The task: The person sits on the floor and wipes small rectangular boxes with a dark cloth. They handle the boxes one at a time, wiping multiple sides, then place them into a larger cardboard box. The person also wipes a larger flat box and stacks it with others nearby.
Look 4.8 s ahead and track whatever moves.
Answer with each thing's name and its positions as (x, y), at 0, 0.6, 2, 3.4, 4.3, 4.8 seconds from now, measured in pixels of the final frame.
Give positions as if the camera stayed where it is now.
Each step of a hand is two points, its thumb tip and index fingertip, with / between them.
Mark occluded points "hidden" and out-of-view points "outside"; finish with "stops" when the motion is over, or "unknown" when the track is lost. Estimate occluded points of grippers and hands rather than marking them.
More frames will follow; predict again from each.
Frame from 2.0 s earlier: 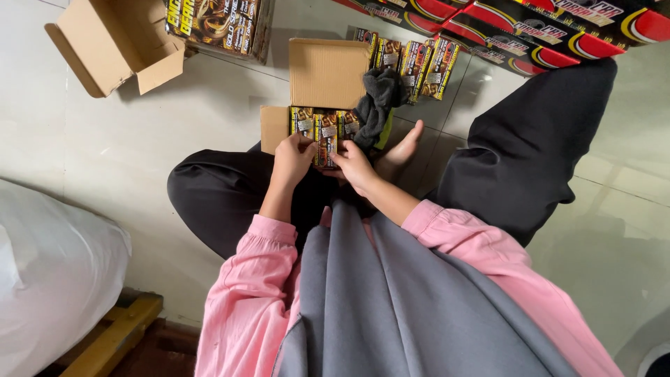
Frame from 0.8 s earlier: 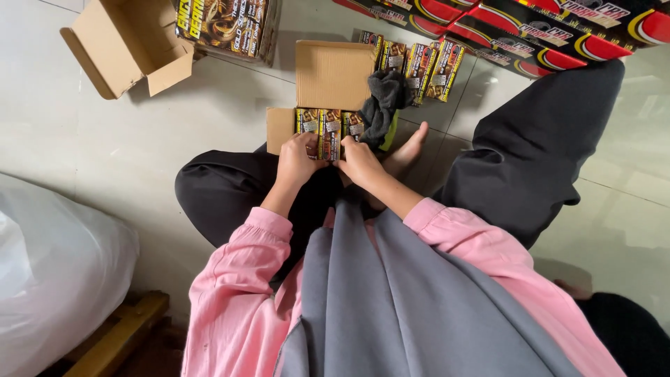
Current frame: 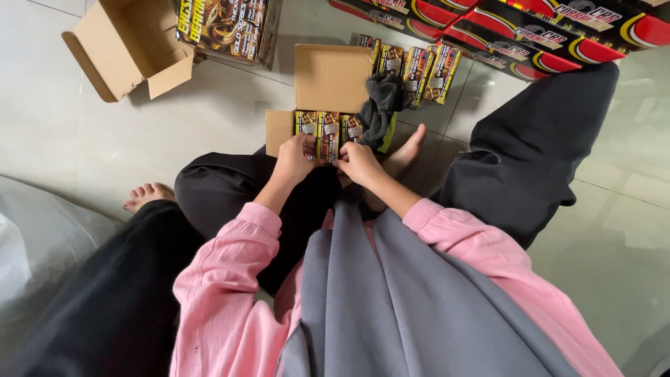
large printed hinge box with yellow lettering: (327, 137) (327, 137) (327, 137) (330, 136) (328, 130) (329, 121)
dark gray and green cloth: (381, 110) (381, 110) (412, 99) (368, 193) (372, 177) (376, 174)
small printed rectangular box: (328, 137) (327, 138) hidden (330, 155) hidden hidden
left hand: (324, 165)/(314, 142) (322, 164)/(312, 141) (350, 165)/(348, 126) (308, 131)/(312, 117) (327, 160)/(316, 120) (317, 157)/(306, 124)
right hand: (333, 164)/(339, 157) (333, 163)/(341, 159) (433, 108)/(436, 86) (350, 173)/(355, 147) (356, 143)/(363, 137) (363, 140)/(368, 130)

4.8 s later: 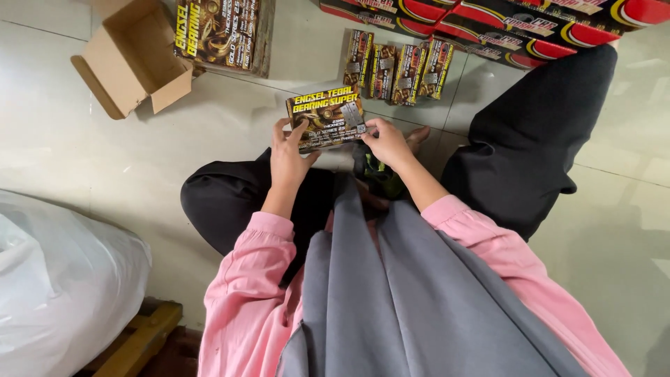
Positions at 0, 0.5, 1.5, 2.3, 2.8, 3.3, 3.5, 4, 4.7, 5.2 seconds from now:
large printed hinge box with yellow lettering: (327, 119) (326, 118) (328, 119) (328, 118) (330, 119) (348, 120) (344, 123) (366, 134) (456, 155) (393, 150)
dark gray and green cloth: (377, 170) (375, 169) (377, 175) (372, 191) (369, 199) (375, 187) (380, 181) (394, 182) (520, 219) (465, 207)
left hand: (317, 156)/(304, 123) (308, 153)/(298, 128) (328, 159)/(328, 140) (334, 143)/(336, 147) (353, 155)/(362, 103) (379, 134)/(372, 85) (326, 110)/(289, 93) (348, 137)/(327, 116) (412, 126)/(407, 93) (357, 176)/(355, 132)
right hand: (361, 136)/(366, 126) (365, 140)/(354, 137) (367, 148)/(360, 140) (360, 167)/(361, 144) (353, 176)/(362, 153) (364, 152)/(389, 129) (369, 149)/(389, 125) (386, 144)/(412, 139) (484, 166)/(487, 165) (433, 150)/(435, 153)

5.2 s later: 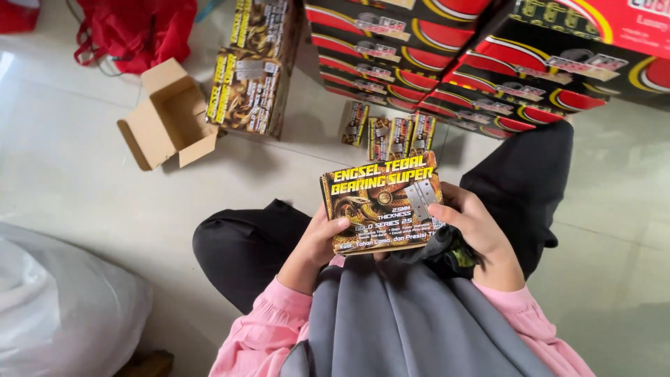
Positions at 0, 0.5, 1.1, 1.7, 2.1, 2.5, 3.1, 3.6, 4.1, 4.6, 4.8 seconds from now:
large printed hinge box with yellow lettering: (384, 203) (282, 213) (232, 173) (233, 13) (253, 4) (258, 5) (258, 23) stops
dark gray and green cloth: (445, 251) (365, 227) (290, 219) (275, 68) (283, 74) (289, 83) (325, 192) (384, 226) (440, 203) (402, 203) (410, 192)
left hand: (355, 224)/(354, 189) (264, 230)/(263, 205) (238, 203)/(215, 192) (245, 55)/(212, 51) (249, 56)/(231, 43) (247, 53)/(233, 45) (293, 145)/(270, 105) (360, 221)/(360, 218) (413, 199)/(421, 187) (407, 216)/(402, 204) (392, 205)/(390, 199)
right hand: (416, 203)/(418, 206) (336, 201)/(323, 165) (267, 198)/(278, 172) (253, 29)/(264, 31) (265, 18)/(284, 10) (272, 41)/(293, 26) (324, 154)/(317, 177) (402, 206)/(408, 189) (463, 198)/(469, 186) (412, 204)/(414, 194) (438, 205)/(443, 206)

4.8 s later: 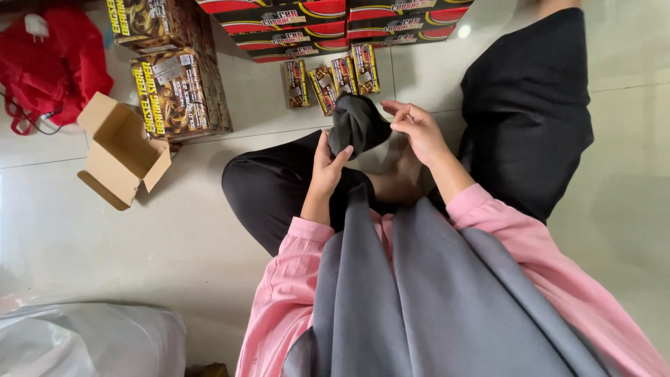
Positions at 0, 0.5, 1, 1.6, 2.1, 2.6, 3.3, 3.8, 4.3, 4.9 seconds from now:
dark gray and green cloth: (358, 125) (363, 127) (374, 120) (381, 113) (382, 106) (373, 147) (387, 125) (375, 145) (365, 139) (327, 162)
small printed rectangular box: (296, 84) (296, 84) (296, 84) (296, 84) (296, 84) (296, 84) (296, 84) (300, 88) (301, 107) (325, 129)
left hand: (347, 146)/(343, 141) (338, 137)/(328, 125) (316, 136)/(310, 109) (316, 111)/(309, 100) (358, 127)/(331, 86) (370, 151)/(341, 136) (392, 147)/(386, 140) (314, 108)/(286, 100) (325, 122)/(307, 118) (309, 133)/(331, 134)
right hand: (391, 126)/(395, 124) (394, 130)/(396, 123) (439, 114)/(445, 116) (450, 98)/(453, 67) (392, 118)/(396, 90) (386, 152)/(396, 108) (376, 114)/(369, 126) (370, 137)/(368, 148) (364, 116)/(352, 133) (340, 179)/(311, 159)

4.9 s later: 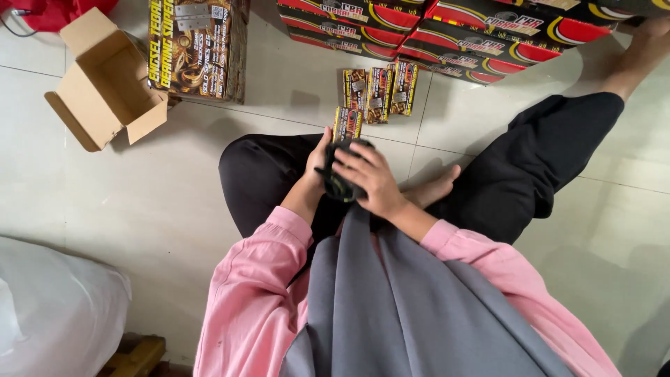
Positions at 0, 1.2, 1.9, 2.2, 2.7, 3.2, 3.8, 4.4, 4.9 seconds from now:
dark gray and green cloth: (343, 172) (354, 159) (381, 117) (350, 180) (351, 168) (392, 115) (373, 117) (369, 132) (391, 159)
small printed rectangular box: (347, 132) (358, 133) (361, 145) (360, 134) (360, 132) (359, 141) (359, 143) (355, 146) (355, 141)
left hand: (329, 131)/(351, 139) (343, 129)/(358, 139) (352, 128)/(366, 137) (345, 123)/(362, 134) (346, 124)/(366, 139) (359, 133)/(366, 114) (355, 132)/(358, 116) (352, 131)/(356, 110) (362, 152)/(359, 120)
right hand: (349, 191)/(331, 165) (352, 172)/(347, 148) (374, 122)/(377, 115) (343, 186)/(341, 173) (345, 172)/(345, 160) (381, 113)/(390, 101) (374, 127)/(370, 118) (369, 134)/(366, 127) (381, 153)/(397, 147)

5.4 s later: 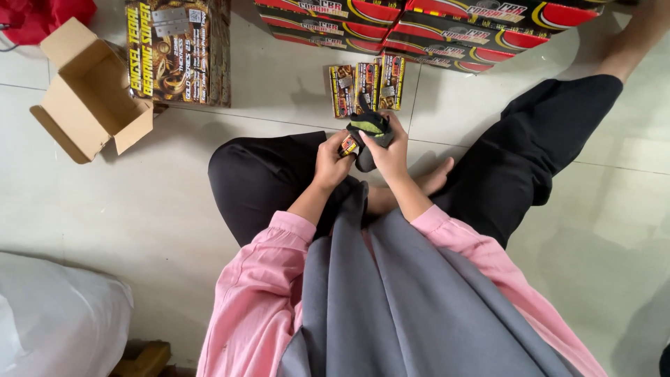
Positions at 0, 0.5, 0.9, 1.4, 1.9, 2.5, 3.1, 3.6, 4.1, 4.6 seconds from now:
dark gray and green cloth: (371, 132) (364, 143) (382, 142) (351, 151) (357, 134) (351, 201) (350, 140) (349, 155) (352, 186) (347, 178)
small printed rectangular box: (349, 147) (348, 148) (345, 143) (335, 143) (346, 150) (328, 141) (347, 150) (344, 139) stops
left hand: (351, 152)/(354, 138) (359, 148)/(361, 134) (350, 139)/(351, 124) (320, 117)/(332, 122) (337, 121)/(341, 114) (315, 121)/(335, 112) (339, 129)/(359, 142) (332, 114)/(354, 123) (330, 120)/(353, 132) (331, 121)/(355, 134)
right hand: (361, 131)/(369, 123) (354, 140)/(360, 136) (379, 125)/(391, 131) (341, 156)/(343, 146) (350, 134)/(351, 131) (344, 214)/(340, 202) (348, 141)/(343, 129) (357, 159)/(344, 145) (347, 183)/(343, 175) (341, 174)/(340, 167)

